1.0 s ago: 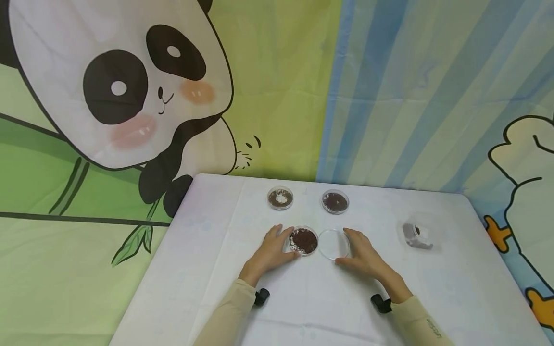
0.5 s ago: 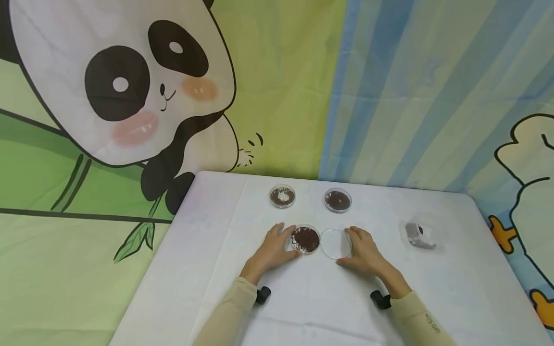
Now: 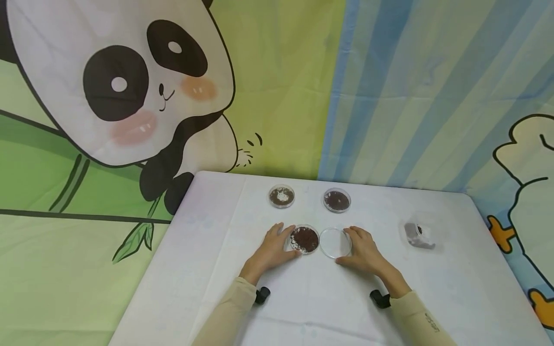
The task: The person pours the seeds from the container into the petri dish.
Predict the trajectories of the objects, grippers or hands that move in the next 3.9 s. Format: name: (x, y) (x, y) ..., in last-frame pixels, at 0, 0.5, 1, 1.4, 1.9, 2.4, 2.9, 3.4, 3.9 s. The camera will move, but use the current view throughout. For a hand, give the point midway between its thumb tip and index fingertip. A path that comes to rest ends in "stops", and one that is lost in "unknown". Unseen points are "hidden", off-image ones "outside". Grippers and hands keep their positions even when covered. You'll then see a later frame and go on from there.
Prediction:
clear petri dish lid: (334, 243) (334, 243) (336, 242) (336, 238) (330, 236) (321, 233) (315, 233) (309, 235) (303, 237)
right hand: (340, 246) (339, 245) (337, 241) (334, 237) (326, 234) (316, 232) (308, 231) (303, 233) (297, 235)

